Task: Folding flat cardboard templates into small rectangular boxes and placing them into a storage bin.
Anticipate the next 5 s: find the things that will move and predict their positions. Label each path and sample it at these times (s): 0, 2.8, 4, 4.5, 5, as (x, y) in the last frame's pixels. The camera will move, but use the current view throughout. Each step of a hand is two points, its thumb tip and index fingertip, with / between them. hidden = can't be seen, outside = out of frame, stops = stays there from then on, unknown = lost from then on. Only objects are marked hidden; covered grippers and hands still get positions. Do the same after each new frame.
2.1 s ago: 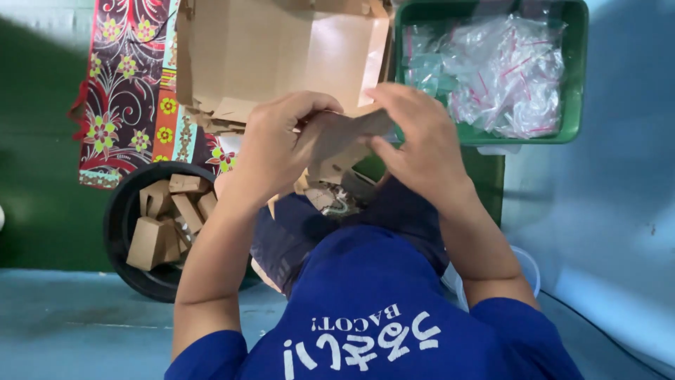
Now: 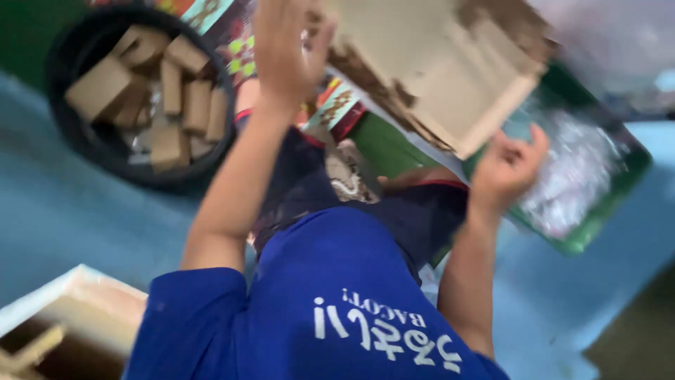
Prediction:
brown cardboard clamshell box: hidden (153, 87) (396, 211) (381, 196) (403, 192)
right hand: (500, 136)/(523, 133) (338, 176)/(338, 175) (397, 275)/(404, 180) (393, 232)/(408, 170) (470, 195)/(472, 161)

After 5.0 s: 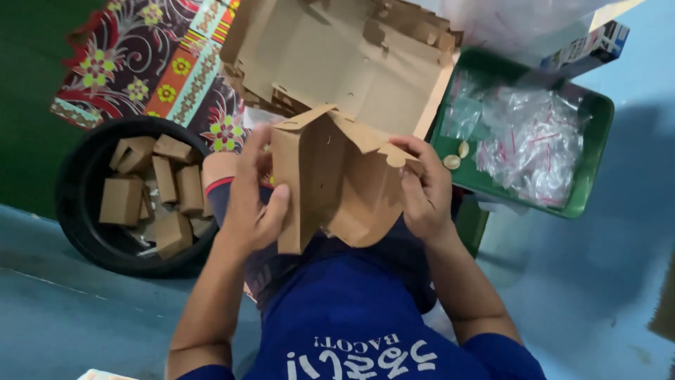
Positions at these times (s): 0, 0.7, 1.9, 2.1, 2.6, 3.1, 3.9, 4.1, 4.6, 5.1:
brown cardboard clamshell box: (337, 179) (318, 181) (319, 247) (319, 249) (304, 230) (305, 223) (337, 239) (339, 236) (336, 237) (320, 195)
left hand: (284, 186)/(260, 123) (233, 148)/(247, 131) (353, 239)/(349, 216) (352, 228)/(362, 232) (279, 197)/(298, 183) (339, 229)/(356, 193) (347, 231)/(334, 213) (340, 241)/(322, 227) (308, 200)/(317, 199) (276, 183)/(282, 181)
right hand: (406, 166)/(395, 134) (389, 189)/(388, 181) (354, 219)/(356, 213) (359, 228)/(365, 227) (351, 210)/(358, 183) (344, 212)/(346, 199) (350, 209)/(345, 219) (365, 216)/(340, 205) (356, 219)/(343, 192) (334, 190)/(343, 158)

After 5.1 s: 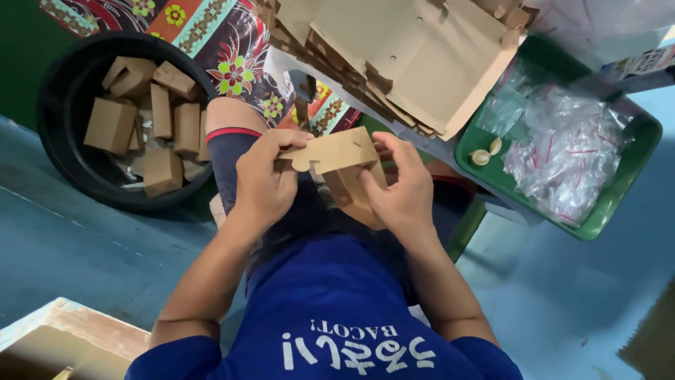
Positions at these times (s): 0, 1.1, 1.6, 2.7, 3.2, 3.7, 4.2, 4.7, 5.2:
brown cardboard clamshell box: (343, 169) (349, 206) (351, 209) (332, 177) (351, 189) (348, 169) (357, 160) (349, 151) (344, 180)
left hand: (297, 145)/(306, 145) (335, 182)/(336, 192) (327, 182)/(334, 197) (259, 106)/(237, 84) (380, 155)/(387, 149) (345, 110)/(354, 110) (344, 158)/(355, 137) (377, 160)/(389, 156) (301, 87)/(310, 88)
right hand: (358, 167)/(376, 133) (366, 208)/(373, 203) (383, 198)/(384, 198) (422, 166)/(425, 140) (400, 161)/(408, 156) (393, 163)/(414, 133) (392, 173)/(405, 156) (410, 157)/(409, 159) (417, 183)/(420, 180)

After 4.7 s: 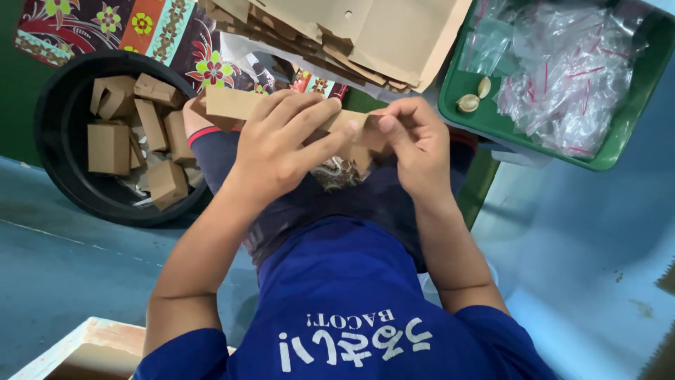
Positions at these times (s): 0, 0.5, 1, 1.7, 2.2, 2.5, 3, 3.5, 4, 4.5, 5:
brown cardboard clamshell box: (311, 125) (314, 156) (345, 5) outside outside stops
brown cardboard clamshell box: (167, 184) (167, 184) (167, 184) (167, 184) (167, 184) (167, 184) (156, 179) (151, 176) (149, 128) (330, 148) (344, 173)
left hand: (335, 129)/(350, 121) (235, 66)/(249, 65) outside (324, 5)/outside (251, 146)/(241, 133) (197, 145)/(188, 142) (177, 189)/(148, 201) (156, 175)/(141, 198) (125, 166)/(155, 139) (269, 153)/(294, 149) (316, 162)/(319, 125)
right hand: (381, 118)/(382, 121) (398, 145)/(400, 141) (450, 35)/outside (317, 173)/(312, 163) (325, 178)/(325, 174) (324, 166)/(326, 163) (326, 160)/(328, 161) (315, 157)/(321, 158) (256, 164)/(256, 136) (334, 169)/(349, 140) (379, 194)/(372, 162)

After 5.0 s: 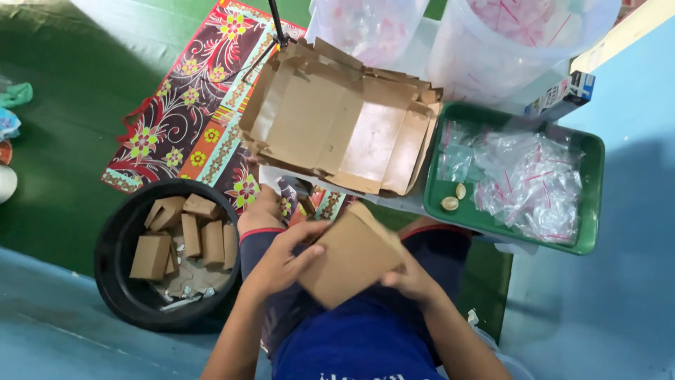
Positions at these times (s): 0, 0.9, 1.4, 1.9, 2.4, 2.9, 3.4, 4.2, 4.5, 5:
brown cardboard clamshell box: (349, 256) (303, 237) (319, 241) (317, 261) (327, 258) (326, 264) (325, 261) (311, 254) (319, 253) (318, 255)
left hand: (325, 246)/(327, 219) (316, 242)/(275, 204) (331, 260)/(317, 216) (286, 249)/(290, 239) (322, 259)/(330, 244) (317, 250)/(320, 237) (309, 246)/(318, 239) (303, 230)/(306, 237) (314, 251)/(319, 235) (312, 280)/(306, 271)
right hand: (377, 272)/(369, 245) (322, 285)/(322, 228) (326, 271)/(332, 217) (363, 244)/(365, 223) (343, 261)/(331, 238) (343, 250)/(334, 243) (343, 241)/(346, 235) (337, 247)/(332, 230) (337, 248)/(329, 243) (335, 259)/(337, 258)

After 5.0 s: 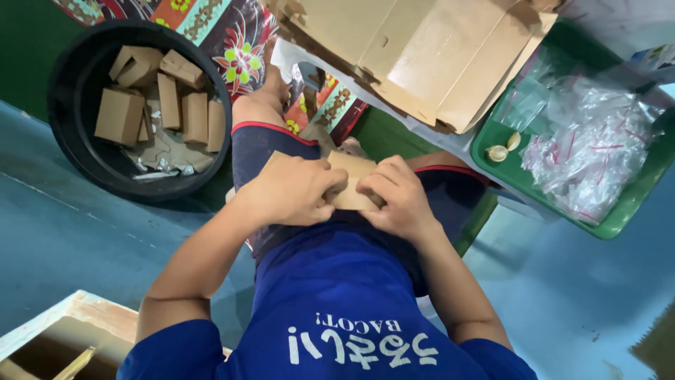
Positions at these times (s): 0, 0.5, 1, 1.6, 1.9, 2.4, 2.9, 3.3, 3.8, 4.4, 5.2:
brown cardboard clamshell box: (343, 182) (367, 169) (356, 163) (353, 145) (384, 172) (378, 183) (365, 152) (351, 179) (362, 171) (363, 167) (366, 142)
left hand: (329, 207)/(323, 195) (357, 179)/(366, 166) (338, 147)/(355, 142) (299, 92)/(294, 76) (383, 157)/(392, 143) (375, 169)/(380, 159) (352, 161)/(364, 151) (310, 120)/(315, 114) (365, 156)/(366, 157) (370, 193)/(371, 189) (348, 87)/(345, 86)
right hand: (360, 189)/(364, 190) (362, 184)/(388, 195) (387, 177)/(391, 172) (431, 161)/(440, 137) (402, 160)/(415, 130) (381, 199)/(392, 153) (389, 197)/(405, 151) (411, 166)/(420, 147) (385, 184)/(388, 149) (389, 189)/(391, 193) (410, 189)/(422, 176)

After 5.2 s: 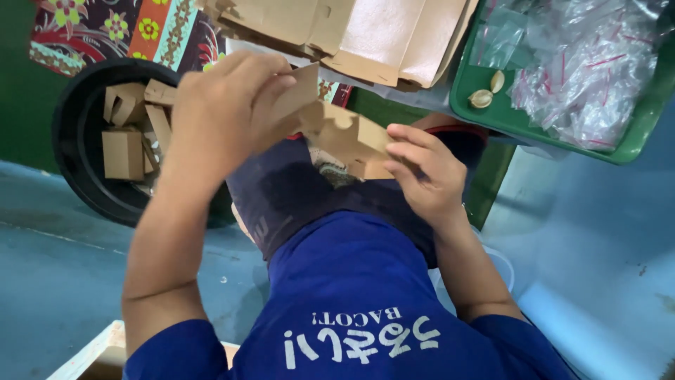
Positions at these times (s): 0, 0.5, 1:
brown cardboard clamshell box: (322, 125) (360, 150) (369, 160)
left hand: (285, 73)/(282, 73) (346, 112)/(326, 100) (354, 153)/(374, 139)
right hand: (383, 161)/(391, 145) (414, 130)/(407, 116) (392, 142)/(396, 145)

